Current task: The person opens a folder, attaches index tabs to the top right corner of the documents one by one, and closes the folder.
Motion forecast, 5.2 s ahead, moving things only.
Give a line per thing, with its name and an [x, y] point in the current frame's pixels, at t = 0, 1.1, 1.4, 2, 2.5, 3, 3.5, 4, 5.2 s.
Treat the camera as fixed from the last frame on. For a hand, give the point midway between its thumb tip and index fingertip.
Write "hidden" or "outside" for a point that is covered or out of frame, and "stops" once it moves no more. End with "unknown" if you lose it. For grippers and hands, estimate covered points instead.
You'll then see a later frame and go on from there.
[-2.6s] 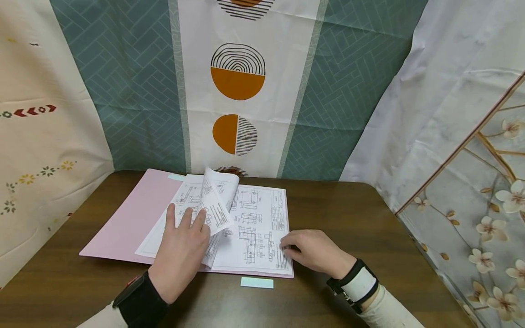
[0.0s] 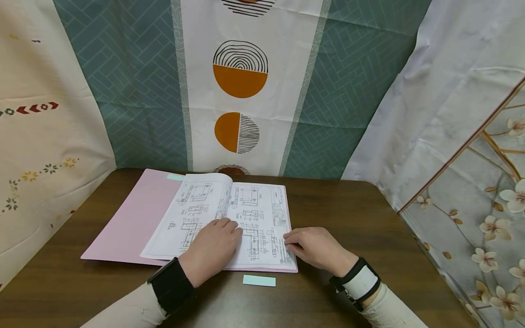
light blue index tab pad: [259, 281] [259, 281] [259, 281] [259, 281] [261, 281] [261, 282] [265, 278] [267, 262] [262, 234]
left hand: [233, 239] [251, 284] [251, 284] [250, 285] [249, 285] [249, 284] [252, 282] [256, 266] [254, 239]
right hand: [284, 247] [284, 248] [284, 247] [284, 247] [284, 248] [283, 247] [284, 247] [282, 247] [264, 239]

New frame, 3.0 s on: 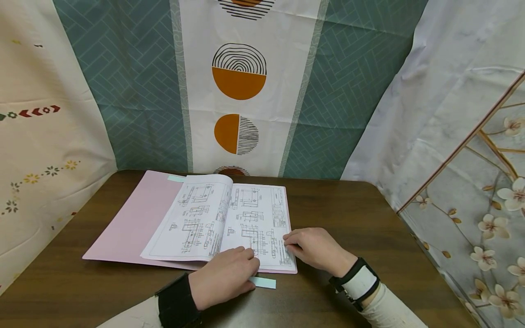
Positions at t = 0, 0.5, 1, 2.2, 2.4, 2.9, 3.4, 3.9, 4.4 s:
light blue index tab pad: [262, 282] [265, 278] [267, 262] [261, 235] [261, 235] [261, 236] [260, 236] [258, 237] [262, 242]
left hand: [250, 284] [253, 282] [256, 267] [254, 239] [254, 240] [254, 241] stops
right hand: [283, 248] [284, 247] [282, 248] [264, 240] stops

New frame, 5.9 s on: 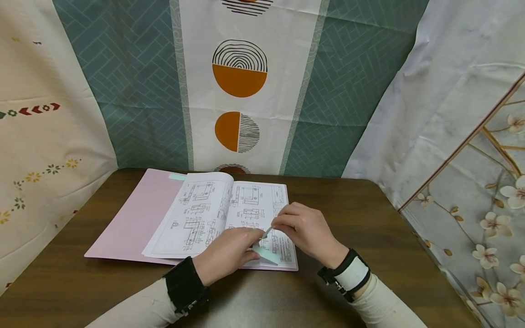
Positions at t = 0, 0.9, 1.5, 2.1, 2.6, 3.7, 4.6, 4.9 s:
light blue index tab pad: [266, 254] [260, 267] [259, 275] [262, 278] [256, 278] stops
single light blue index tab: [267, 231] [273, 220] [274, 221] [274, 223] [281, 217] [284, 187] stops
left hand: [259, 251] [252, 268] [249, 277] [251, 270] [244, 247] stops
right hand: [272, 229] [278, 220] [278, 223] [277, 225] [284, 216] [287, 186] stops

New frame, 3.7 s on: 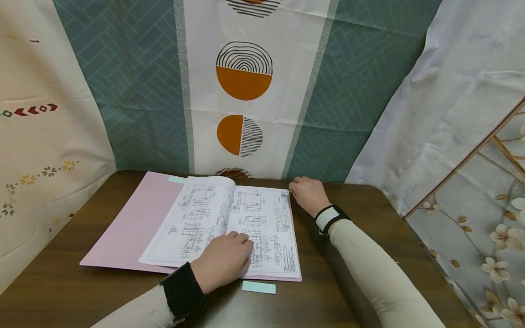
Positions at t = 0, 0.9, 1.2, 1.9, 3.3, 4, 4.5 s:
left hand: [248, 255] [248, 256] [248, 256] [248, 255] [284, 208] [284, 206] [279, 205]

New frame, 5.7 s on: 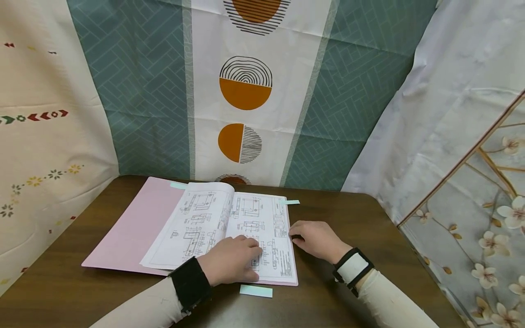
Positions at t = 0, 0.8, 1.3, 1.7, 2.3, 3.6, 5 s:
single light blue index tab: [292, 202] [292, 202] [292, 202] [292, 202] [294, 196] [190, 170] hidden
white technical drawing page: [258, 231] [260, 232] [259, 233] [260, 230] [261, 219] [212, 214] [192, 224]
left hand: [257, 268] [258, 270] [259, 268] [257, 260] [234, 242] [194, 249] [220, 245]
right hand: [289, 240] [288, 245] [289, 245] [289, 242] [281, 246] [280, 251] [280, 251]

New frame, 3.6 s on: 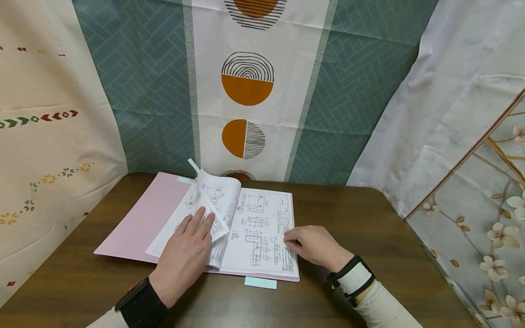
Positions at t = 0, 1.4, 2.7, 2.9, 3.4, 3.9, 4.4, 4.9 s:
light blue index tab pad: [261, 282] [261, 282] [261, 282] [261, 282] [261, 282] [262, 283] [265, 280] [269, 267]
white technical drawing page: [215, 208] [196, 218] stops
left hand: [200, 242] [224, 238] [245, 249] [253, 267] [255, 287] [253, 288] [253, 284] [257, 273]

